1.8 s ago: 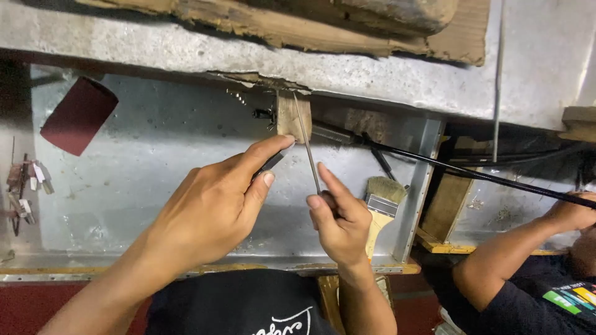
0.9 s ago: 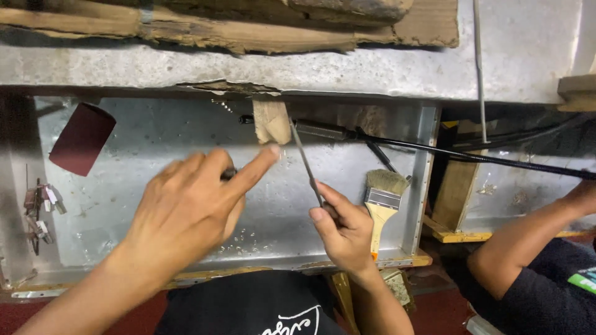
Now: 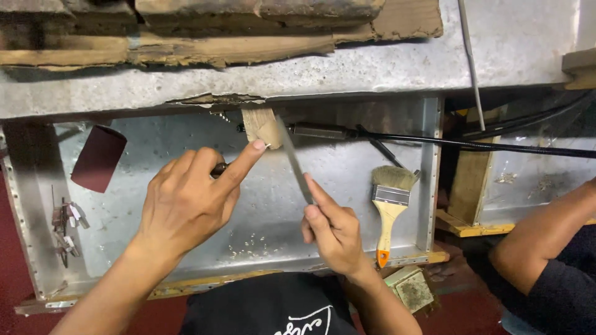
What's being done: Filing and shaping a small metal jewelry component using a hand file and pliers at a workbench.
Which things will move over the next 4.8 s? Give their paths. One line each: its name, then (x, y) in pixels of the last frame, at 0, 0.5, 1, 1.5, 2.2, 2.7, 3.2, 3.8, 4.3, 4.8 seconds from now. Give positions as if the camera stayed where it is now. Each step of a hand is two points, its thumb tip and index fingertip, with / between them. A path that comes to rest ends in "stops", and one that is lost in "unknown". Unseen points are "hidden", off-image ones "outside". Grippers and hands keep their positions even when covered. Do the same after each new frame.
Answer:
metal hand file: (295, 163) (293, 173) (286, 164) (284, 163) (339, 173) (325, 151) (286, 164) (274, 158) (280, 164) (284, 166)
red-handled pliers: (221, 168) (227, 166) (229, 165) (227, 167) (263, 244) (262, 211) (225, 168) stops
small metal jewelry component: (268, 145) (272, 143) hidden hidden (307, 219) (293, 191) (269, 146) hidden hidden hidden
left hand: (220, 171)/(258, 144) (198, 168)/(265, 142) (200, 167)/(264, 139) (197, 168)/(263, 139) (263, 258)/(297, 217) (257, 233)/(274, 192) (218, 165)/(256, 141) (215, 164)/(257, 137) (213, 159)/(256, 135) (221, 156)/(257, 135)
right hand: (309, 210)/(310, 178) (314, 219)/(312, 191) (307, 211)/(306, 186) (306, 208)/(303, 185) (311, 219)/(311, 210) (314, 203)/(318, 179) (308, 211)/(307, 191) (301, 197)/(296, 183) (302, 199)/(302, 186) (313, 204)/(305, 192)

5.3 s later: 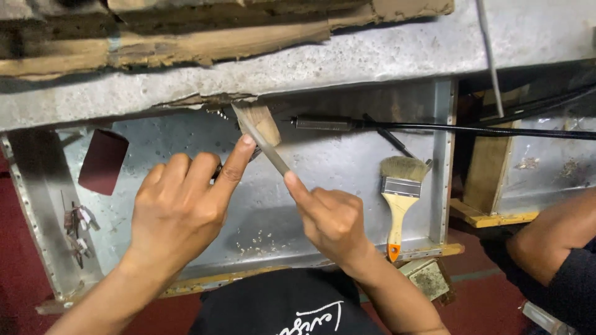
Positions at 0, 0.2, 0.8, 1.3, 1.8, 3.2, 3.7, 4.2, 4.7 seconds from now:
metal hand file: (267, 150) (282, 162) (287, 167) (274, 160) (306, 146) (367, 186) (367, 185) (364, 184) (303, 154)
red-handled pliers: (219, 171) (220, 170) (220, 170) (220, 169) (242, 217) (262, 256) (264, 258) (265, 255) (244, 189)
small metal jewelry component: hidden hidden hidden hidden (281, 188) (310, 232) (312, 237) (313, 229) (273, 154)
left hand: (204, 165)/(249, 136) (205, 164)/(249, 135) (206, 163)/(250, 137) (208, 163)/(249, 137) (236, 240)/(248, 195) (262, 272)/(287, 236) (261, 273)/(290, 239) (264, 271)/(292, 236) (247, 203)/(257, 158)
right hand: (312, 187)/(292, 177) (319, 199)/(305, 192) (312, 205)/(311, 193) (297, 202)/(297, 181) (305, 202)/(304, 183) (309, 237)/(306, 225) (312, 244)/(309, 235) (309, 236)/(307, 221) (314, 207)/(315, 175)

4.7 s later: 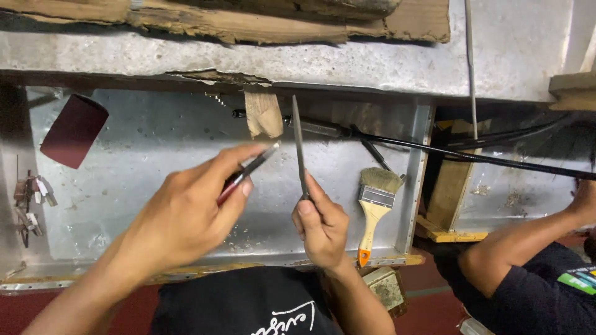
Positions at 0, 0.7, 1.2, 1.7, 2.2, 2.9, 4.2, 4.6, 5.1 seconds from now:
metal hand file: (300, 151) (288, 156) (288, 174) (287, 153) (328, 171) (357, 180) (344, 164) (345, 165) (309, 148)
red-handled pliers: (244, 174) (244, 159) (240, 161) (241, 162) (245, 231) (254, 244) (259, 246) (258, 246) (223, 163)
small metal jewelry component: (277, 144) (275, 135) (274, 135) (275, 135) (297, 214) (303, 226) (305, 222) (305, 222) (275, 141)
left hand: (245, 188)/(260, 146) (243, 171)/(270, 136) (242, 171)/(269, 137) (243, 170)/(270, 137) (243, 247)/(283, 214) (243, 260)/(290, 225) (243, 272)/(292, 226) (246, 269)/(292, 225) (229, 175)/(258, 138)
right hand: (304, 204)/(309, 173) (291, 203)/(299, 175) (286, 220)/(294, 196) (281, 198)/(294, 173) (301, 216)/(298, 197) (304, 227)/(306, 218) (300, 226)/(299, 217) (302, 225)/(300, 218) (317, 202)/(322, 179)

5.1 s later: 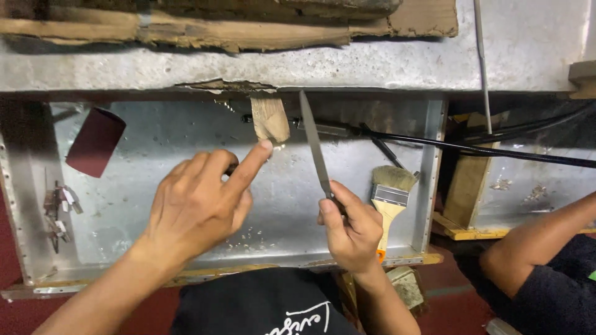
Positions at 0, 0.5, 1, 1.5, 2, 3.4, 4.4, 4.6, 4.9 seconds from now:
metal hand file: (317, 152) (299, 161) (297, 163) (295, 162) (294, 161) (288, 153) (286, 151) (295, 168) (296, 170)
red-handled pliers: (232, 169) (234, 157) (235, 158) (238, 158) (239, 157) (243, 159) stops
left hand: (238, 180)/(264, 144) (234, 152)/(274, 135) (210, 155)/(273, 130) (215, 156)/(278, 128) (219, 153)/(278, 127) (222, 160)/(276, 132) (219, 162)/(273, 134) (214, 164)/(272, 136) (219, 161)/(274, 136)
right hand: (326, 205)/(330, 182) (320, 214)/(320, 189) (318, 208)/(319, 188) (315, 210)/(315, 185) (311, 208)/(312, 184) (303, 201)/(303, 174) (300, 201)/(302, 174) (312, 218)/(313, 191) (312, 220)/(314, 194)

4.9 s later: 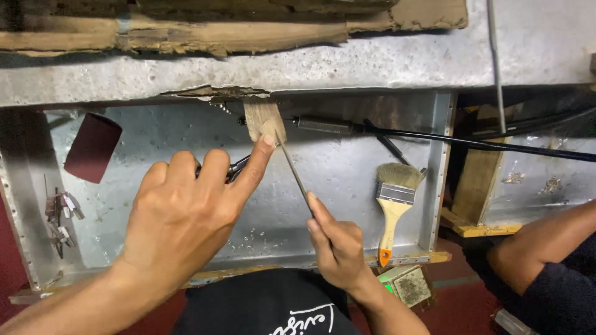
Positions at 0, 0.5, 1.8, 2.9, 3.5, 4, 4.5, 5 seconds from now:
metal hand file: (294, 172) (281, 156) (278, 154) (337, 168) (338, 159) (308, 146) (304, 161) (301, 159)
red-handled pliers: (235, 168) (235, 166) (234, 166) (261, 268) (263, 272) (239, 199) (229, 164) (226, 163)
small metal jewelry component: hidden hidden hidden (311, 236) (314, 237) (277, 169) (267, 139) (264, 139)
left hand: (209, 170)/(268, 140) (211, 164)/(270, 135) (207, 168)/(268, 136) (257, 289)/(295, 243) (265, 288)/(301, 246) (239, 218)/(267, 164) (228, 178)/(261, 136) (221, 175)/(255, 135)
right hand: (313, 224)/(314, 198) (301, 208)/(300, 179) (297, 205)/(298, 176) (314, 239)/(306, 231) (316, 239)/(308, 233) (316, 207)/(324, 183) (327, 206)/(329, 193) (327, 200)/(328, 187)

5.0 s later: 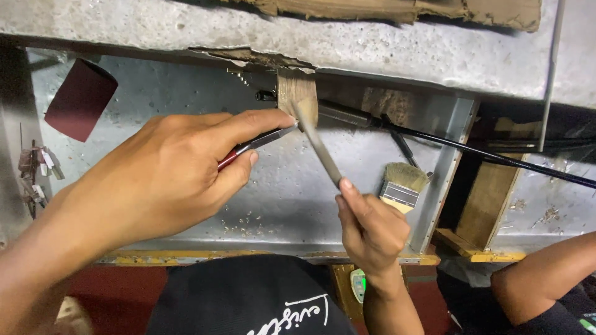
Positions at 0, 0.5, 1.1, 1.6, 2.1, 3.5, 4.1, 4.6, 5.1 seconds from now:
metal hand file: (321, 150) (379, 156) (393, 174) (391, 172) (380, 169) (307, 155) (311, 158) (310, 156) (306, 153)
red-handled pliers: (250, 145) (253, 215) (270, 248) (272, 254) (273, 257) (251, 147) (249, 133) (249, 132) (243, 123)
small metal jewelry component: (297, 124) (313, 193) (329, 227) (330, 231) (330, 232) hidden (303, 117) (301, 119) (297, 103)
left hand: (243, 158)/(286, 118) (254, 235)/(303, 190) (264, 267)/(313, 228) (265, 272)/(313, 233) (267, 274)/(313, 235) (225, 136)/(299, 109) (207, 129)/(294, 102) (203, 128)/(292, 102) (206, 120)/(284, 94)
right hand: (341, 196)/(347, 183) (341, 209)/(342, 188) (329, 234)/(336, 223) (328, 233)/(334, 222) (329, 234)/(328, 222) (325, 215)/(326, 183) (330, 213)/(329, 177) (329, 216)/(331, 180) (318, 218)/(323, 180)

